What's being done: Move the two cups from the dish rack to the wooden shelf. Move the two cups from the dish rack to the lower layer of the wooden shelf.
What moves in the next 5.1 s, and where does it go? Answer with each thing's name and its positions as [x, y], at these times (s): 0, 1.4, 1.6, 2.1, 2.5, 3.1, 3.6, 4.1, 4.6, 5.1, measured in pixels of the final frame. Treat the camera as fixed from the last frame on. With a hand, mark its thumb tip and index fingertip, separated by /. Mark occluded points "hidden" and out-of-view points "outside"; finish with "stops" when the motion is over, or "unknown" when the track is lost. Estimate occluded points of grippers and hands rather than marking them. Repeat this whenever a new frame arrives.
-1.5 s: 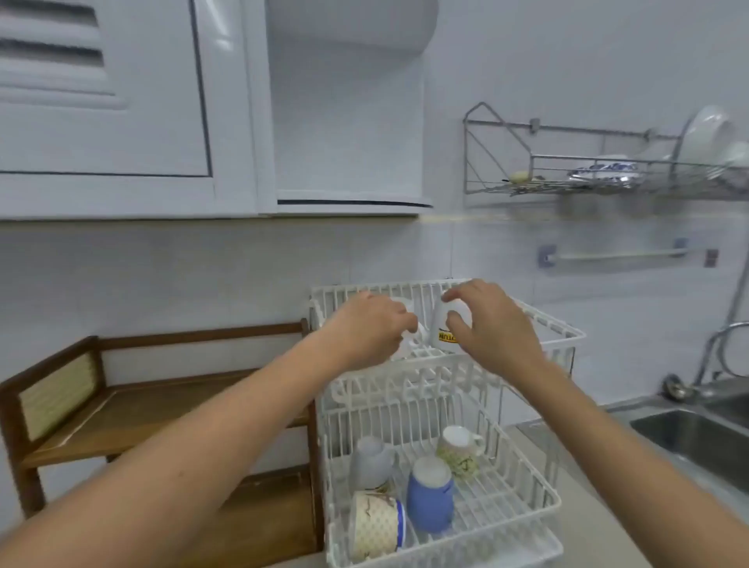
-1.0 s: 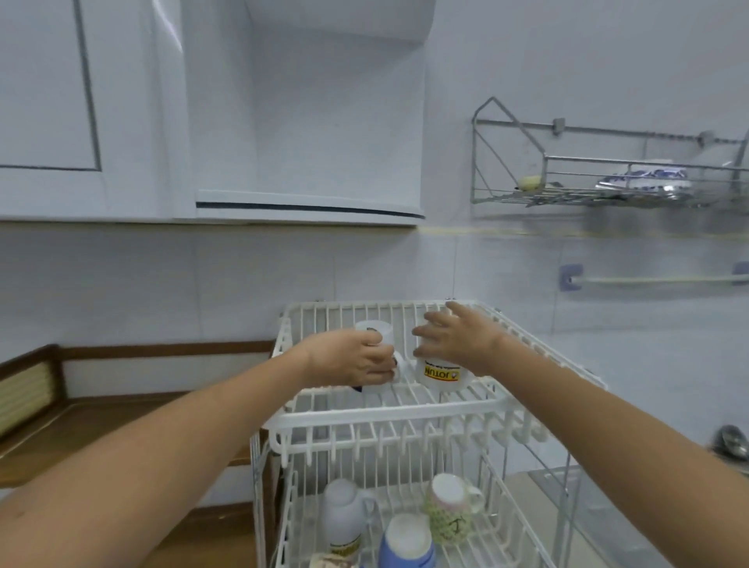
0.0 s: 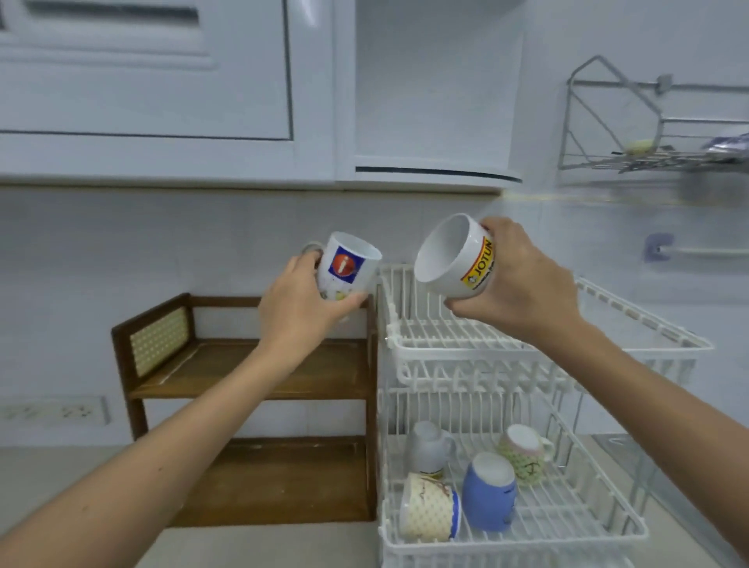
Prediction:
white mug with red and blue logo: [346, 268] [207, 340] stops
large white Jotun mug: [456, 258] [264, 336] stops
cream patterned cup: [429, 508] hidden hidden hidden [428, 506] [423, 507] [434, 513] [459, 479] [387, 549] [212, 495]
blue cup: [489, 491] [489, 491] [489, 491] [489, 491] [472, 495] [483, 489] [494, 489] [534, 467] [505, 512] [291, 521]
left hand: [354, 293]/[319, 262] [222, 345]/[195, 341] [216, 349]/[193, 340] [297, 489]/[305, 451] [429, 515]/[410, 482] [444, 524]/[406, 471] [460, 531]/[418, 472] [485, 508]/[458, 439] outside/[401, 491] [212, 529]/[217, 459]
right hand: [438, 306]/[464, 232] [235, 345]/[280, 329] [241, 350]/[283, 329] [339, 475]/[344, 437] [483, 515]/[469, 474] [488, 506]/[454, 476] [493, 497]/[471, 470] [524, 487]/[545, 436] [480, 536]/[513, 467] [254, 555]/[307, 482]

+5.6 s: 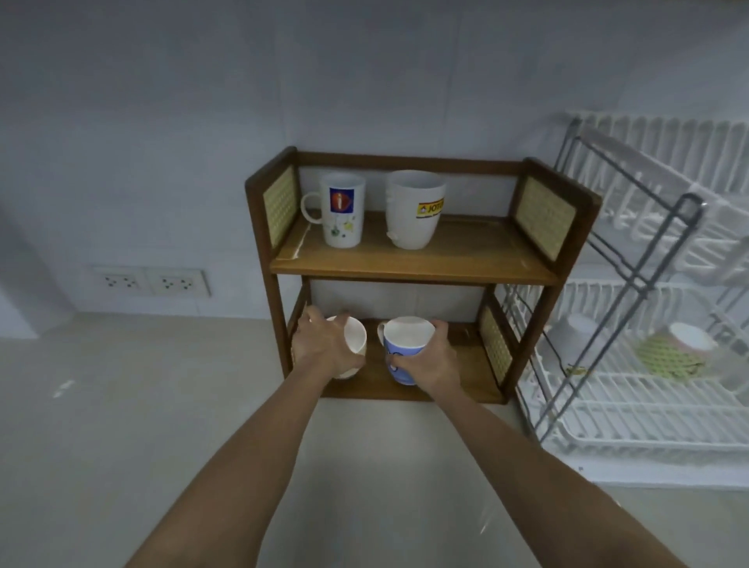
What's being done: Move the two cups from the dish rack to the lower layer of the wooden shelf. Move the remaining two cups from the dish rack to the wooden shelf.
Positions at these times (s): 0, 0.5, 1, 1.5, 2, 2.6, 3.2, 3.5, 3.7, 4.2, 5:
small white Jotun mug: [570, 343] [570, 343] [570, 343] [570, 343] [570, 343] [569, 335] [595, 350] [713, 388] [688, 449] [469, 437] [415, 393]
green anchor mug: [676, 350] [676, 350] [676, 350] [676, 350] [676, 350] [687, 344] [718, 338] outside outside [690, 362] [495, 216]
left hand: [364, 361]/[343, 315] [359, 358]/[338, 315] [356, 365]/[340, 326] [533, 450]/[560, 440] [598, 392]/[616, 379] [552, 358]/[600, 345] [586, 365]/[582, 321] outside/[682, 374] [738, 503]/[674, 425] [500, 463]/[458, 414] [450, 423]/[408, 372]
right hand: [386, 357]/[425, 322] [379, 354]/[416, 326] [397, 372]/[431, 341] [611, 446]/[611, 422] [718, 393]/[706, 360] [702, 364]/[644, 337] [710, 363]/[720, 315] outside outside [659, 389]/[695, 304] [462, 205]/[534, 190]

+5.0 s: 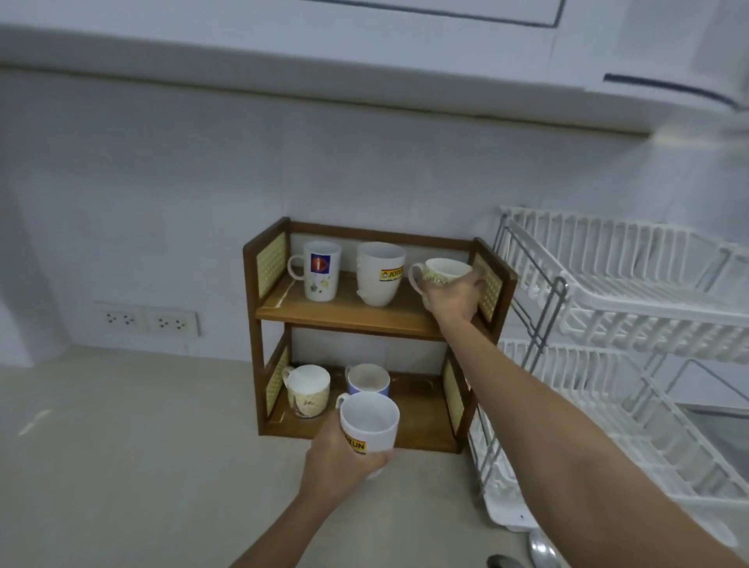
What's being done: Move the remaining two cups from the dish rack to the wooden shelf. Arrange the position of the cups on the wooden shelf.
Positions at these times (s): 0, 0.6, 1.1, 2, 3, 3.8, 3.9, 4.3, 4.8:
small white Jotun mug: [369, 429] [396, 396] [421, 400] stops
left hand: [395, 455]/[364, 410] [419, 420]/[385, 382] [440, 419]/[406, 389] [401, 377]/[407, 369] [318, 262]/[316, 237] [387, 264]/[368, 246] [386, 264]/[368, 244] [376, 282]/[381, 265] [314, 406]/[326, 357]
right hand: [418, 272]/[476, 264] [436, 447]/[449, 411] [397, 518]/[426, 480] [407, 477]/[419, 454] [352, 266]/[364, 240] [435, 287]/[442, 262] [437, 287]/[440, 260] [422, 262]/[429, 260] [352, 386]/[374, 364]

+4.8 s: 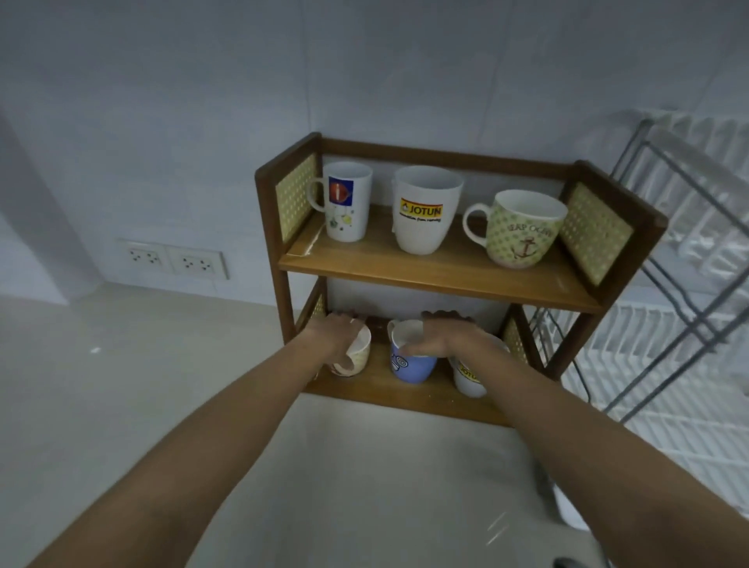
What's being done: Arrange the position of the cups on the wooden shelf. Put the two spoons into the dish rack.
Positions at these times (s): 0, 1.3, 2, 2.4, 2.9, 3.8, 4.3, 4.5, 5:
small white Jotun mug: [473, 372] [483, 366] stops
metal spoon: outside outside outside outside outside outside outside outside [607, 482]
metal spoon: outside outside outside hidden hidden outside outside outside [724, 443]
left hand: [351, 368]/[365, 311] [427, 362]/[412, 311] [375, 347]/[366, 304] [359, 353]/[349, 317] [378, 381]/[369, 339] outside outside outside [686, 497]/[718, 516]
right hand: [396, 350]/[423, 322] [467, 372]/[473, 336] [423, 348]/[435, 310] [410, 365]/[416, 328] [424, 392]/[437, 340] outside outside outside outside

